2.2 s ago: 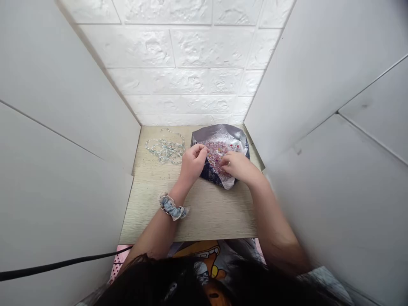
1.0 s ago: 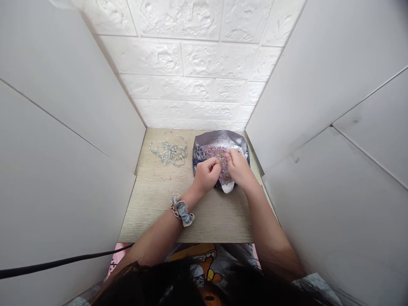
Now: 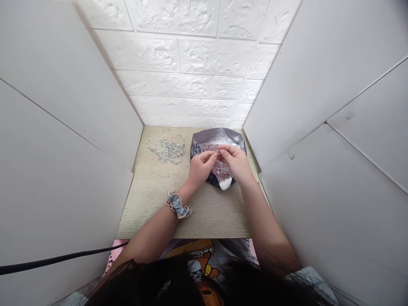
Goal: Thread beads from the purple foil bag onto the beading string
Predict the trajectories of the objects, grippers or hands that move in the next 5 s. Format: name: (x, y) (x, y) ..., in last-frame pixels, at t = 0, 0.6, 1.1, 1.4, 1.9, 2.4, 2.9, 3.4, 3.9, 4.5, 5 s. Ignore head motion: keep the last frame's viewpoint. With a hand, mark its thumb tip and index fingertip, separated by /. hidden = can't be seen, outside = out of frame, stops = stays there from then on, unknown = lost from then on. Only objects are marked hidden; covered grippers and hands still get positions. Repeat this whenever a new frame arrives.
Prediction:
left hand: (218, 155)/(222, 156) (217, 155)/(220, 157) (216, 155)/(220, 157) (216, 155)/(220, 157) (216, 155)/(220, 157) (217, 153)/(221, 160) (217, 153)/(218, 162) (217, 153)/(218, 161) (216, 154)/(216, 160) (212, 162)/(216, 166) (216, 153)/(215, 161)
right hand: (220, 150)/(217, 149) (220, 153)/(215, 151) (220, 153)/(214, 152) (220, 154)/(214, 153) (219, 154)/(214, 153) (218, 155)/(214, 155) (218, 156)/(215, 155) (219, 156)/(216, 158) (219, 157)/(215, 159) (226, 150)/(223, 152) (219, 155)/(216, 157)

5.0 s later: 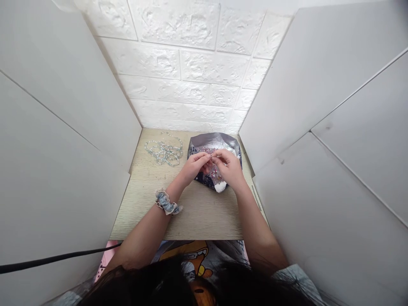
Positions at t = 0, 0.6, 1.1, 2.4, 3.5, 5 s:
left hand: (212, 156)/(211, 164) (204, 153)/(205, 158) (204, 152)/(205, 157) (211, 154)/(211, 164) stops
right hand: (215, 158)/(212, 160) (213, 167)/(210, 170) (211, 169)/(208, 171) (213, 154)/(213, 155) (211, 158)/(209, 157) (211, 158)/(209, 158)

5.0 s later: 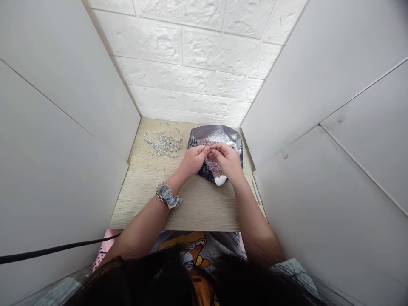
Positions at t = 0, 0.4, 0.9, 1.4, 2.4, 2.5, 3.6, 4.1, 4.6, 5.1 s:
thin clear beading string: (209, 148) (210, 149) (209, 147) (209, 149) (209, 149) (209, 150) (211, 146) (212, 154) stops
left hand: (211, 148)/(210, 159) (211, 148)/(211, 159) (211, 146)/(210, 157) (212, 148)/(209, 158) (210, 148)/(208, 157) (209, 149)/(206, 157) (206, 141)/(209, 141) (204, 149)/(209, 135) (215, 157)/(216, 141) (211, 155)/(210, 161)
right hand: (212, 151)/(210, 150) (212, 151)/(209, 151) (213, 150)/(211, 150) (212, 152)/(210, 151) (213, 151)/(210, 150) (213, 151)/(210, 150) (228, 140)/(224, 146) (218, 145)/(218, 150) (220, 146)/(220, 149) (222, 142)/(221, 150)

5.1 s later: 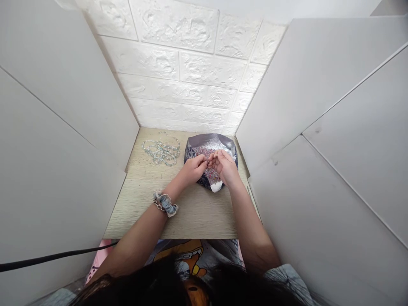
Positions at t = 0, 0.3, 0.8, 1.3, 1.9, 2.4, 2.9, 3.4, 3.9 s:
left hand: (207, 163)/(205, 168) (208, 159)/(207, 163) (208, 159)/(211, 158) (208, 158)/(211, 158) (209, 157)/(211, 159) (209, 157)/(211, 159) (208, 157)/(211, 161) (207, 156)/(207, 162) (209, 156)/(205, 165)
right hand: (217, 151)/(215, 158) (212, 155)/(211, 155) (210, 156)/(209, 156) (210, 155)/(211, 155) (209, 157)/(211, 156) (209, 156)/(211, 155) (208, 157)/(209, 156) (209, 158)/(206, 159) (211, 158)/(208, 161)

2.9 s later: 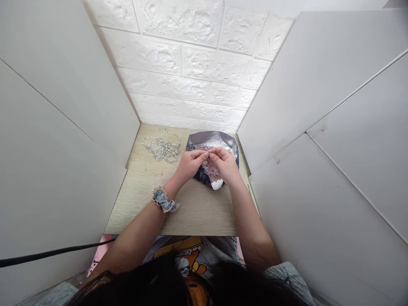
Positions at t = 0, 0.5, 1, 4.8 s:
thin clear beading string: (208, 153) (207, 154) (209, 155) (235, 161)
right hand: (210, 154)/(210, 154) (211, 155)/(207, 157) (212, 155)/(209, 158) (235, 163)/(232, 164)

